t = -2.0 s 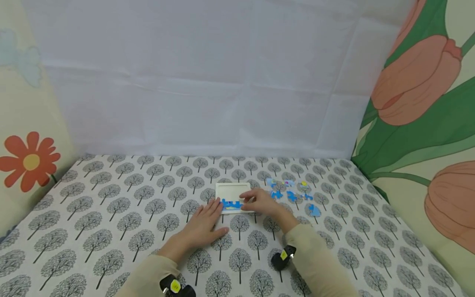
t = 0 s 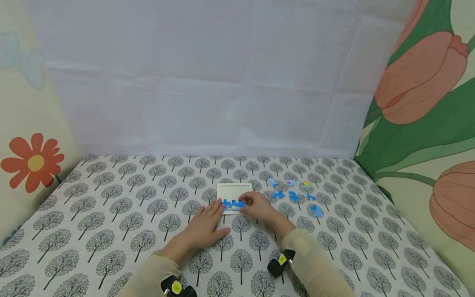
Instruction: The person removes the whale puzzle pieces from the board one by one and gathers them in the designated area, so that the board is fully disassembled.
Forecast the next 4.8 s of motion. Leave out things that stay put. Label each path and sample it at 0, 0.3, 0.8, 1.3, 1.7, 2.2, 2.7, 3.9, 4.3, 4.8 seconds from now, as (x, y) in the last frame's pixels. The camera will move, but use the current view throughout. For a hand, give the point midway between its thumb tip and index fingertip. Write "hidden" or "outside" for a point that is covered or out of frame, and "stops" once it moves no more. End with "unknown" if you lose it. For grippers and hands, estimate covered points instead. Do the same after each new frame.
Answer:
blue edge puzzle piece: (237, 204) (238, 201) (252, 199) (278, 199) (293, 202) (299, 206) (301, 208) stops
right hand: (223, 204) (224, 201) (239, 199) (264, 199) (277, 201) (283, 206) stops

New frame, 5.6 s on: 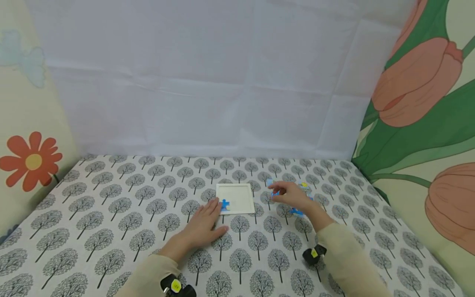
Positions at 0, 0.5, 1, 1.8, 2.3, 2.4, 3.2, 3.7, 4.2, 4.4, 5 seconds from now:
blue corner puzzle piece: (224, 205) (224, 205) (224, 205) (224, 205) (223, 205) (223, 204) (225, 203) (241, 197) (261, 196) (268, 198) (279, 204)
right hand: (253, 192) (223, 197) (212, 203) (210, 205) (211, 205) (211, 204) (212, 203) (227, 197) (248, 197) (254, 198) (264, 204)

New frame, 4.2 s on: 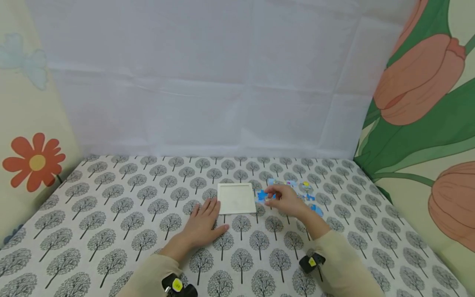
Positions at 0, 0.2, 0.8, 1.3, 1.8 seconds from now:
blue corner puzzle piece: (262, 196) (269, 197) (280, 204) (281, 209) hidden
right hand: (249, 197) (255, 198) (266, 204) (267, 209) unknown

